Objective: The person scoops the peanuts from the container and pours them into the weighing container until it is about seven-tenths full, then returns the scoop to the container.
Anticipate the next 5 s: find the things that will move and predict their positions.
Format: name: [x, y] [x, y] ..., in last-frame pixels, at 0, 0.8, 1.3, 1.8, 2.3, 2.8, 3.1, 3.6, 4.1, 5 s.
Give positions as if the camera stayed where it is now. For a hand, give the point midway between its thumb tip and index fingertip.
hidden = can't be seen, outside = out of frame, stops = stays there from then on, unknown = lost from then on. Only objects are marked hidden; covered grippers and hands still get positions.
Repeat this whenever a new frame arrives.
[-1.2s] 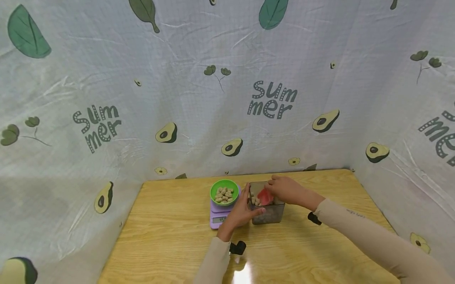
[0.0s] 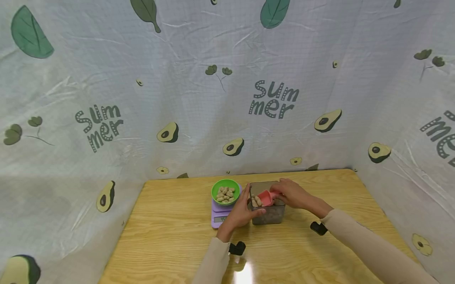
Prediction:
pink plastic scoop: [266, 197] [270, 194] [275, 190] [271, 183] [257, 179] [244, 182] [241, 184] [236, 182] [247, 174] [273, 193]
left hand: [254, 195] [255, 195] [254, 194] [237, 187] [219, 186] [218, 193] [217, 194] [217, 194] [217, 193] [252, 194]
right hand: [268, 196] [274, 194] [284, 191] [279, 183] [263, 179] [249, 180] [243, 181] [236, 178] [253, 174] [278, 190]

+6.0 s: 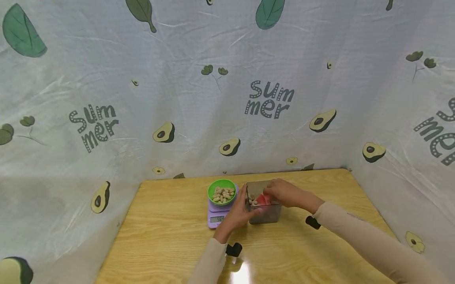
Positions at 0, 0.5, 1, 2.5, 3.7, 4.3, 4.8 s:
pink plastic scoop: [264, 200] [263, 197] [265, 194] [258, 175] [231, 182] [246, 172] [268, 188]
left hand: [251, 195] [251, 195] [251, 196] [223, 184] [213, 193] [212, 191] [226, 188]
right hand: [265, 198] [265, 196] [271, 193] [264, 175] [233, 178] [252, 173] [274, 186]

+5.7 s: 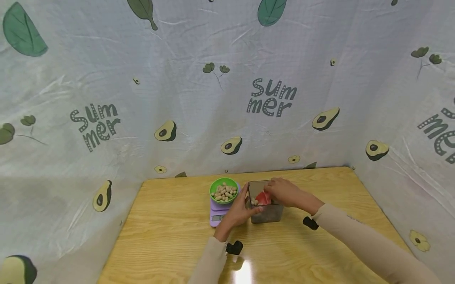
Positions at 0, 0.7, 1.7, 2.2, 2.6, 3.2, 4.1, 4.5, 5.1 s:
pink plastic scoop: [264, 198] [263, 195] [272, 190] [265, 176] [254, 172] [240, 172] [238, 174] [253, 174] [268, 191]
left hand: [252, 193] [253, 195] [250, 194] [234, 187] [221, 185] [215, 191] [215, 193] [215, 192] [236, 190]
right hand: [266, 195] [266, 195] [279, 190] [272, 176] [262, 171] [244, 169] [242, 171] [261, 173] [274, 189]

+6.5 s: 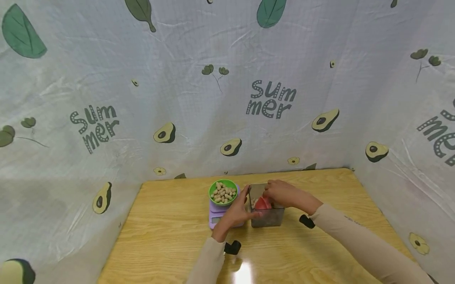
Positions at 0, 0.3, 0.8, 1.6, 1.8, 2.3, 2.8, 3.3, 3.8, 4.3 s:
pink plastic scoop: [262, 204] [261, 200] [262, 194] [271, 194] [272, 190] [262, 177] [246, 176] [238, 180] [246, 176] [268, 189]
left hand: [252, 198] [252, 197] [253, 197] [253, 197] [252, 197] [233, 185] [215, 187] [214, 194] [214, 193] [216, 190]
right hand: [264, 200] [263, 199] [265, 193] [278, 193] [279, 191] [269, 177] [253, 173] [241, 177] [251, 174] [275, 186]

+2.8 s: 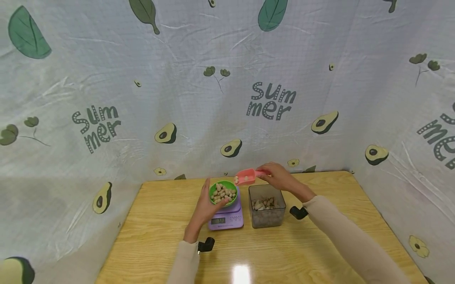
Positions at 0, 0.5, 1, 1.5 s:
pink plastic scoop: [247, 177] [238, 181] [246, 177] [268, 190]
right hand: [253, 174] [241, 178] [251, 175] [276, 187]

